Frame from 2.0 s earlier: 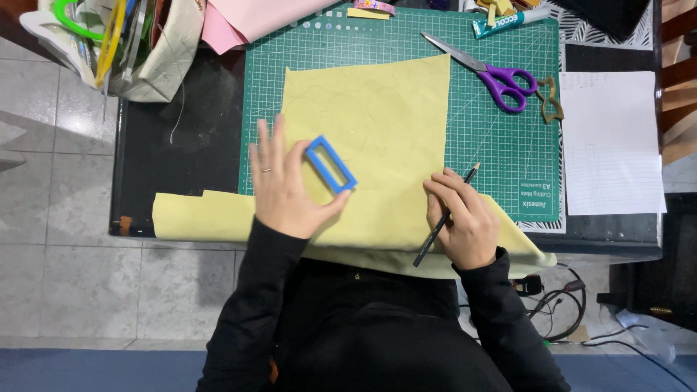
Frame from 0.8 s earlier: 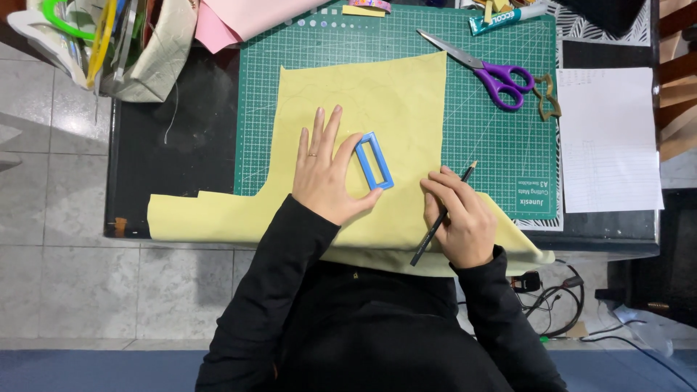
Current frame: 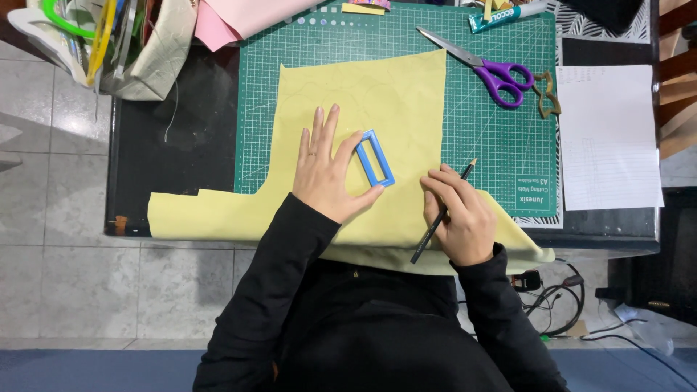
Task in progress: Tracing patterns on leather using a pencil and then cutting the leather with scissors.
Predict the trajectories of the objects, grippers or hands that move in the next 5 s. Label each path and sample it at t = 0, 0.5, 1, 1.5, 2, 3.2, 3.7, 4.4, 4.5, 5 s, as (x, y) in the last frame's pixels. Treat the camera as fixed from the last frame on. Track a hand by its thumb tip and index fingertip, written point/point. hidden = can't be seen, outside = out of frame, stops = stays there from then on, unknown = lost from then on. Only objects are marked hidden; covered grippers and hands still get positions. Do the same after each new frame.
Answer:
blue rectangular plastic template: (375, 159) (375, 160) (374, 160) (371, 158) (370, 159) (367, 163) (276, 181) (385, 195) stops
black pencil: (443, 211) (480, 191) (421, 131) (421, 155) (394, 147) (443, 229) (443, 232) stops
left hand: (382, 189)/(360, 135) (380, 189)/(358, 135) (381, 189)/(358, 136) (377, 187)/(355, 135) (377, 190)/(354, 135) (370, 189)/(352, 136) (295, 206)/(251, 161) (359, 210)/(399, 167) (360, 216)/(399, 166) (366, 217)/(401, 168)
right hand: (431, 189)/(423, 181) (454, 169)/(432, 157) (379, 133)/(395, 131) (383, 165)/(396, 158) (379, 168)/(386, 157) (427, 208)/(420, 199) (431, 209)/(429, 200) (435, 207)/(427, 203) stops

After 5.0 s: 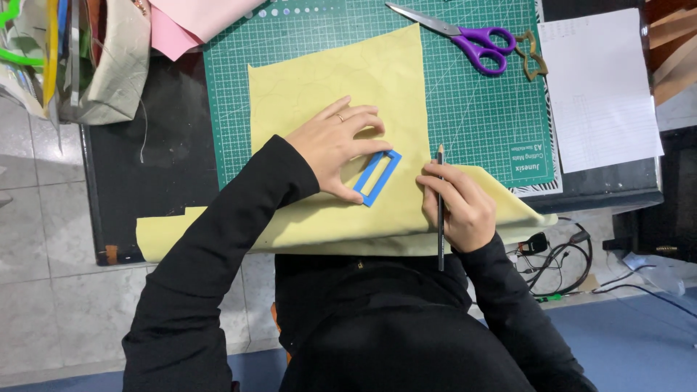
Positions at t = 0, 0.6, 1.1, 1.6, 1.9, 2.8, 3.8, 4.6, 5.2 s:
black pencil: (441, 208) (441, 210) (441, 209) (440, 207) (441, 208) (440, 208) (432, 165) (429, 152) (406, 175)
right hand: (429, 180)/(420, 179) (430, 182)/(421, 181) (429, 181)/(420, 180) (429, 179)/(420, 179) (430, 179)/(421, 178) (428, 179)/(419, 178) (387, 174)/(406, 169) (397, 146)/(407, 149) (384, 164)/(387, 167)

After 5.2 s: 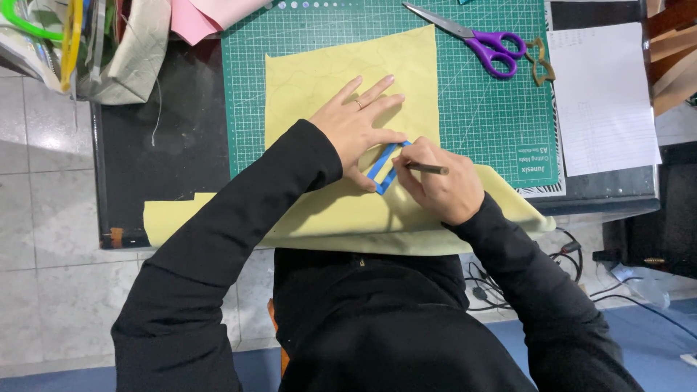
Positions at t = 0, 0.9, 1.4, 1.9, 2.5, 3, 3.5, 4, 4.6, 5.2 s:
blue rectangular plastic template: (389, 167) (391, 168) (339, 163) (318, 262) (327, 160) (362, 18) outside stops
black pencil: (421, 168) (494, 195) (473, 213) (477, 211) (471, 216) (474, 213) (479, 216) outside (450, 8) (450, 8)
purple-handled scissors: (472, 37) (472, 37) (472, 37) (472, 37) (472, 37) (472, 37) (472, 37) (472, 37) (471, 35) (507, 157)
yellow leather sheet: (354, 173) (354, 173) (354, 173) (354, 173) (354, 173) (354, 173) (354, 173) (351, 177) (345, 179) (364, 185)
left hand: (369, 189)/(402, 138) (370, 190)/(404, 139) (336, 203)/(339, 126) (322, 294)/(302, 231) (338, 187)/(299, 117) (376, 27)/outside (383, 62)/(326, 6) (347, 123)/(299, 45) (340, 121)/(309, 74) (355, 105)/(337, 99)
right hand: (400, 156)/(403, 159) (467, 168)/(464, 173) (458, 199)/(451, 186) (459, 199)/(453, 184) (456, 192)/(450, 182) (460, 188)/(452, 181) (456, 195)/(451, 187) (487, 23)/(504, 15) (505, 55)/(491, 9) (478, 191)/(497, 173)

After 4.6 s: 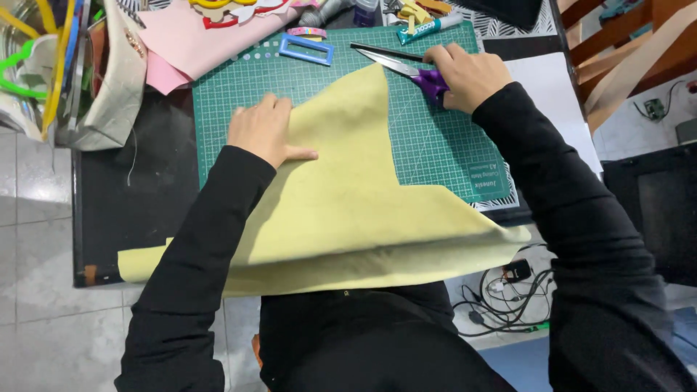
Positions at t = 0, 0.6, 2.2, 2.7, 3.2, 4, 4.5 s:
purple-handled scissors: (418, 75) (459, 175) hidden (417, 84) (387, 305) (373, 291) (371, 296)
yellow leather sheet: (321, 207) (335, 210) (383, 157) (368, 162) (390, 158) (394, 168) (395, 175)
left hand: (314, 155)/(282, 116) (322, 140)/(306, 136) (247, 180)/(258, 185) (174, 269)/(256, 207) (346, 225)/(352, 215) (324, 243)/(340, 262) (327, 251)/(345, 243)
right hand: (454, 89)/(435, 53) (443, 208)/(458, 191) unknown

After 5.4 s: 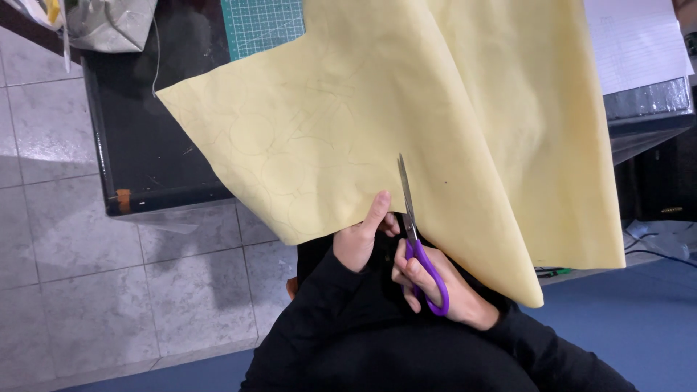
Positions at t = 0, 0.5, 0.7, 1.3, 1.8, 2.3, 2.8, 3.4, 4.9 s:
purple-handled scissors: (414, 240) (453, 270) (455, 256) (422, 230) (421, 233) (419, 225) (411, 209) (402, 205) (384, 212)
left hand: (383, 196)/(393, 216) (385, 201)/(395, 216) (384, 202)/(395, 216) (381, 203)/(390, 216) (376, 200)/(387, 213) (380, 204)/(389, 217) (360, 203)/(377, 214) (346, 202)/(370, 214) (351, 239)/(329, 219)
right hand: (408, 260)/(407, 276) (464, 303)/(451, 314) (464, 277)/(478, 303) (431, 251)/(441, 271) (427, 257)/(437, 274) (428, 248)/(440, 263) (423, 234)/(434, 246) (408, 232)/(420, 242) (375, 229)/(369, 256)

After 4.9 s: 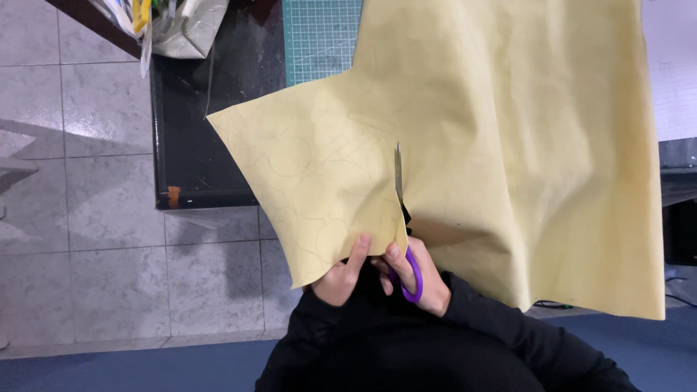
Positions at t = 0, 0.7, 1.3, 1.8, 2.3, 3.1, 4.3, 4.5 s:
purple-handled scissors: (404, 223) (404, 217) (404, 210) (402, 205) (404, 193) (413, 175) (413, 169) (410, 197)
yellow leather sheet: (466, 144) (466, 146) (467, 148) (471, 150) (471, 150) (474, 150) (473, 153) (474, 156)
left hand: (369, 246)/(349, 224) (356, 242)/(339, 220) (366, 256)/(347, 235) (362, 260)/(343, 243) (359, 267)/(343, 240) (356, 268)/(346, 252) (350, 277)/(346, 260) (302, 364)/(329, 323)
right hand: (394, 239)/(385, 265) (401, 231)/(387, 262) (394, 223)/(385, 265) (392, 214)/(388, 250) (391, 204)/(386, 236) (409, 185)/(375, 176) (408, 186)/(394, 206) (418, 213)/(387, 221)

